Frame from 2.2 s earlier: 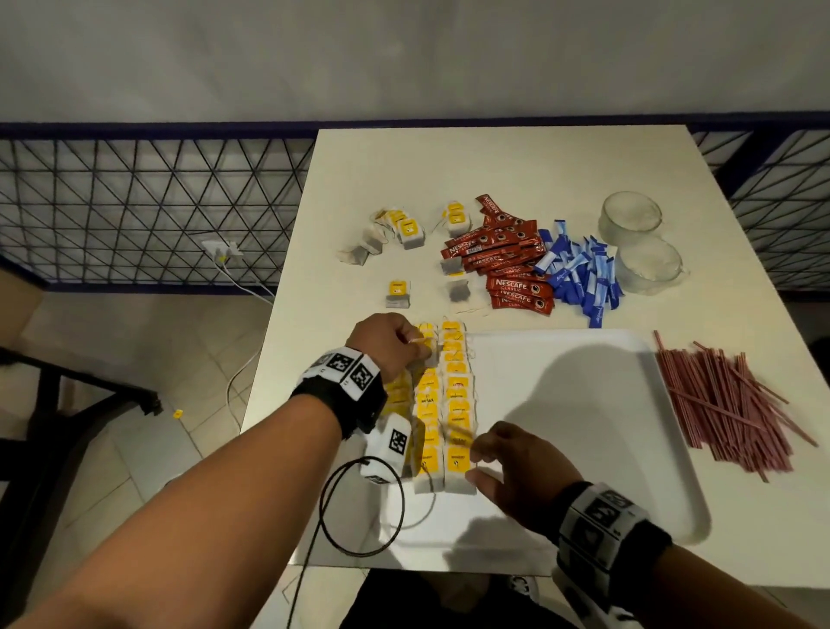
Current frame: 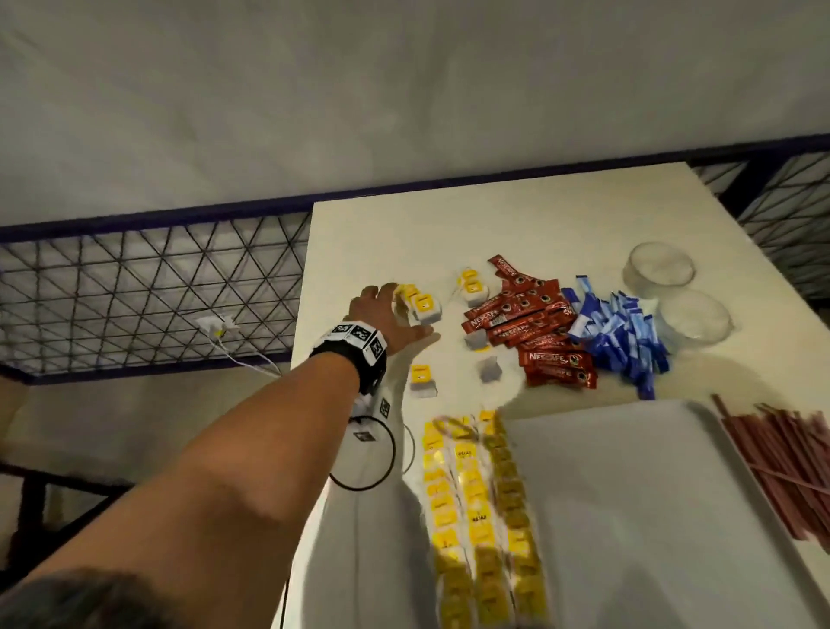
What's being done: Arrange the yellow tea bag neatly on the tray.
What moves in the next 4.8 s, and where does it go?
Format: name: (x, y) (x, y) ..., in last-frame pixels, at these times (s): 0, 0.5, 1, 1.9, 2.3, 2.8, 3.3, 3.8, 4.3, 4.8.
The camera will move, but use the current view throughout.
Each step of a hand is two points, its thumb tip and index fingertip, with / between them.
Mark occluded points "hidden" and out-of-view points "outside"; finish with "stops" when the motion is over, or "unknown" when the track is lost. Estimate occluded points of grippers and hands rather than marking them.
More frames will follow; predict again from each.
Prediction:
bunch of yellow tea bags: (419, 303) hidden hidden hidden (710, 506) (597, 539) (424, 549) outside outside outside
yellow tea bag: (472, 288) (472, 288) hidden hidden (746, 482) (673, 523) (578, 622) outside (541, 626) outside

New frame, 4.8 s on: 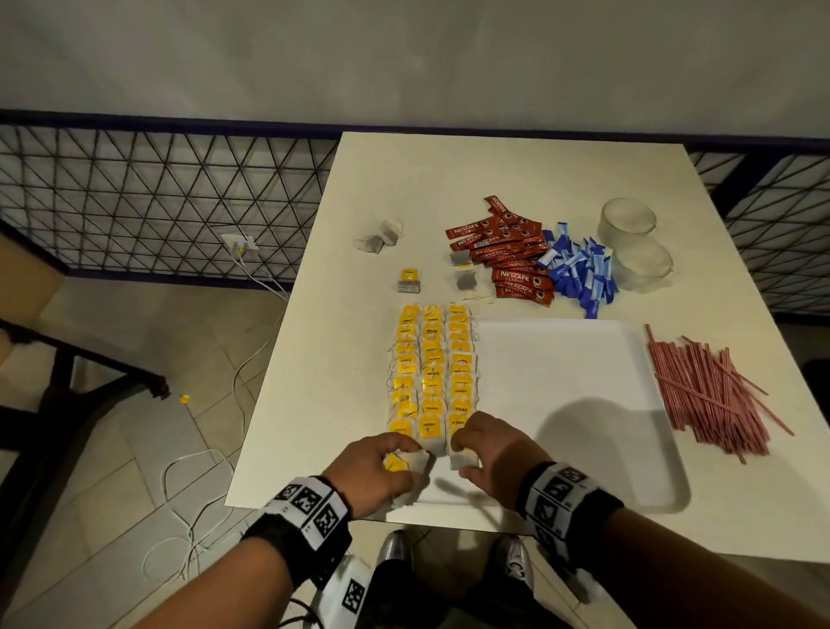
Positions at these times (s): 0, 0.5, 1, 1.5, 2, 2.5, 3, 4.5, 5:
bunch of yellow tea bags: (405, 463) (405, 464) (405, 463) (397, 456) (373, 447) (390, 460) (394, 441) (393, 412) (373, 433)
yellow tea bag: (463, 451) (459, 436) (460, 433) (461, 435) hidden hidden hidden hidden (460, 420)
yellow tea bag: hidden hidden hidden hidden hidden hidden hidden (460, 410) (465, 449)
left hand: (418, 479)/(423, 453) (419, 481)/(423, 456) (419, 479)/(424, 454) (411, 469)/(412, 445) (391, 458)/(387, 442) (407, 473)/(408, 450) (402, 455)/(411, 429) (394, 380)/(404, 398) (380, 401)/(382, 416)
right hand: (456, 465)/(451, 442) (456, 446)/(448, 420) (462, 477)/(454, 436) (458, 480)/(456, 433) (433, 484)/(424, 454) (436, 477)/(429, 438) (445, 486)/(430, 443) (456, 403)/(458, 400) (463, 437)/(464, 433)

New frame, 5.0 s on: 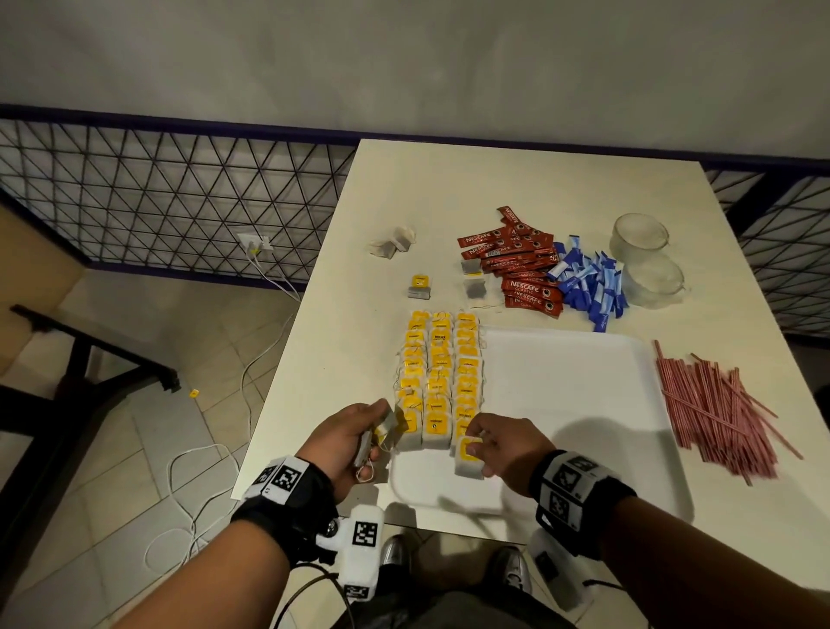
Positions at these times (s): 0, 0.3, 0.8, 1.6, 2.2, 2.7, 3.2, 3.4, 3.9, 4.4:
bunch of yellow tea bags: (379, 434) (379, 431) (370, 437) hidden hidden hidden (392, 425) (400, 424) (399, 424) (364, 415)
yellow tea bag: (468, 455) (458, 451) (434, 435) (465, 442) (467, 439) (465, 438) hidden hidden hidden (466, 440)
left hand: (386, 403)/(387, 418) (384, 404)/(382, 421) (380, 405)/(375, 420) (440, 449)/(443, 437) (447, 440)/(440, 425) (448, 442)/(442, 424) (354, 354)/(416, 384) (359, 351)/(419, 390) (367, 357)/(416, 388) (381, 388)/(366, 383)
right hand: (466, 443)/(467, 440) (451, 444)/(454, 441) (430, 423)/(436, 423) (472, 446)/(457, 428) (463, 448)/(454, 425) (458, 444)/(452, 422) (405, 395)/(404, 387) (394, 419)/(390, 397) (405, 421)/(394, 411) (433, 395)/(431, 390)

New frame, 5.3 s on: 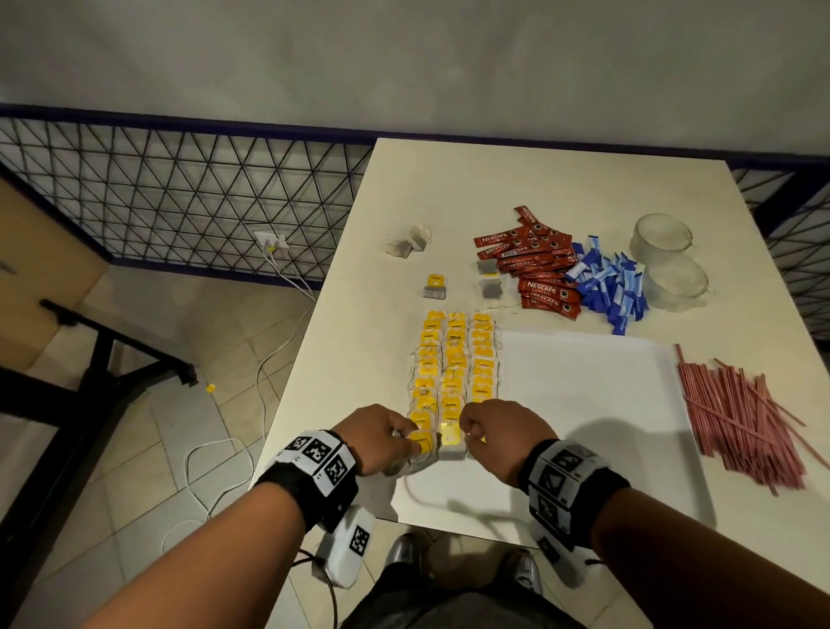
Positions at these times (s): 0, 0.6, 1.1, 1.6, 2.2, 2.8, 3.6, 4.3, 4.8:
yellow tea bag: hidden hidden hidden hidden hidden hidden hidden (461, 389) (487, 453)
left hand: (420, 443)/(416, 445) (420, 433)/(413, 425) (428, 466)/(418, 470) (420, 452)/(424, 432) (425, 426)/(408, 420) (361, 346)/(406, 383) (385, 407)/(385, 415) (455, 404)/(446, 407) (438, 429)/(435, 431)
right hand: (468, 431)/(462, 429) (454, 448)/(449, 433) (460, 445)/(452, 436) (458, 445)/(454, 434) (449, 438)/(452, 423) (441, 381)/(437, 375) (473, 417)/(467, 410) (465, 405)/(463, 397) (486, 445)/(487, 447)

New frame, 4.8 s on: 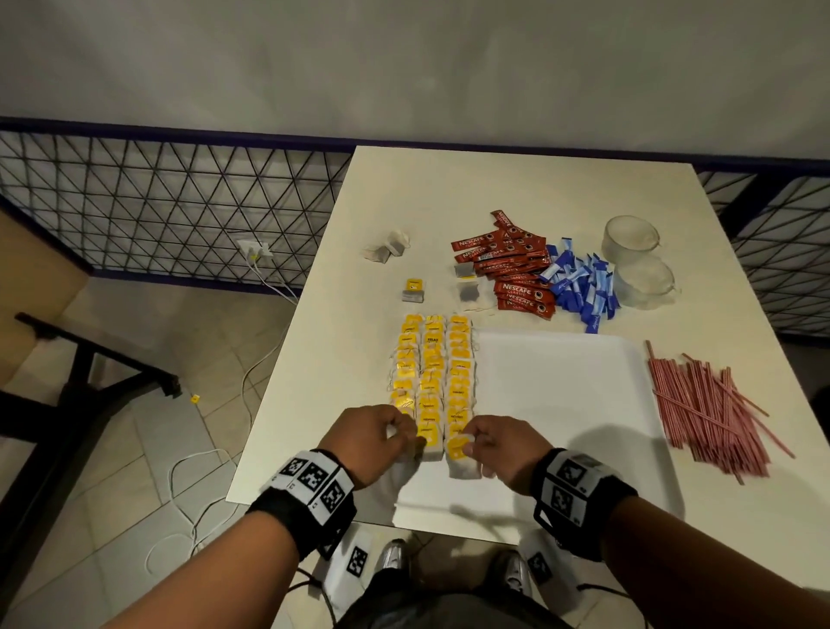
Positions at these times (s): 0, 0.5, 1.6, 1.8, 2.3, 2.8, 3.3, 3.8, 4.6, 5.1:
bunch of yellow tea bags: hidden hidden (384, 428) (391, 421) (394, 418) hidden hidden hidden (405, 432) (399, 417)
yellow tea bag: hidden hidden hidden hidden (413, 422) (419, 400) (428, 447) (428, 444) (425, 447) (423, 449)
left hand: (413, 430)/(410, 432) (398, 444)/(392, 451) (345, 366)/(393, 407) (340, 362)/(406, 392) (383, 360)/(419, 386) (419, 410)/(405, 417) (427, 455)/(422, 466) (427, 440)/(415, 448) (360, 370)/(418, 407) (373, 361)/(409, 390)
right hand: (462, 444)/(462, 446) (470, 447)/(469, 444) (434, 425)/(432, 418) (400, 416)/(401, 402) (408, 425)/(417, 413) (418, 399)/(425, 396) (452, 462)/(453, 444) (448, 458)/(449, 442) (430, 408)/(434, 413) (406, 426)/(399, 405)

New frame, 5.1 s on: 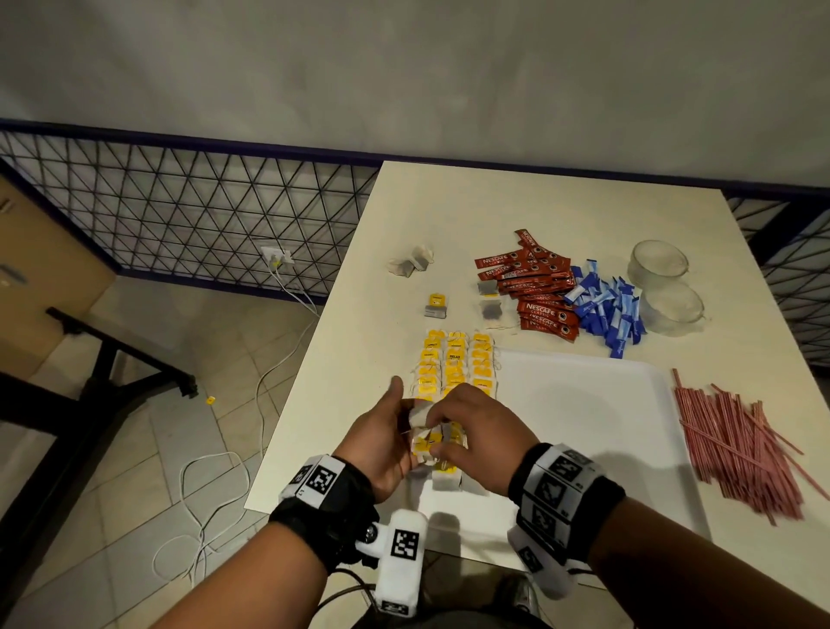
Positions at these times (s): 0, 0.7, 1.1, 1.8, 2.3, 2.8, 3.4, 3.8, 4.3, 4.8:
bunch of yellow tea bags: (421, 434) hidden hidden hidden hidden hidden (417, 445) (442, 442) (429, 463) hidden
yellow tea bag: (434, 438) (435, 412) (408, 464) (417, 468) (419, 459) (418, 457) hidden hidden hidden hidden
yellow tea bag: hidden hidden hidden hidden hidden hidden hidden (452, 429) (450, 436) (471, 440)
left hand: (398, 377)/(432, 408) (439, 426)/(434, 419) (409, 467)/(400, 478) (419, 462)/(395, 461) (417, 482)/(419, 469) (415, 487)/(414, 477) (407, 388)/(434, 426) (443, 404)/(460, 410) (441, 417)/(445, 422) (477, 453)/(466, 455)
right hand: (429, 445)/(423, 422) (434, 411)/(445, 412) (448, 458)/(451, 460) (444, 479)/(446, 472) (440, 478)/(436, 460) (443, 472)/(434, 451) (462, 425)/(459, 415) (459, 435)/(466, 429) (467, 432)/(468, 437) (468, 436)/(467, 433)

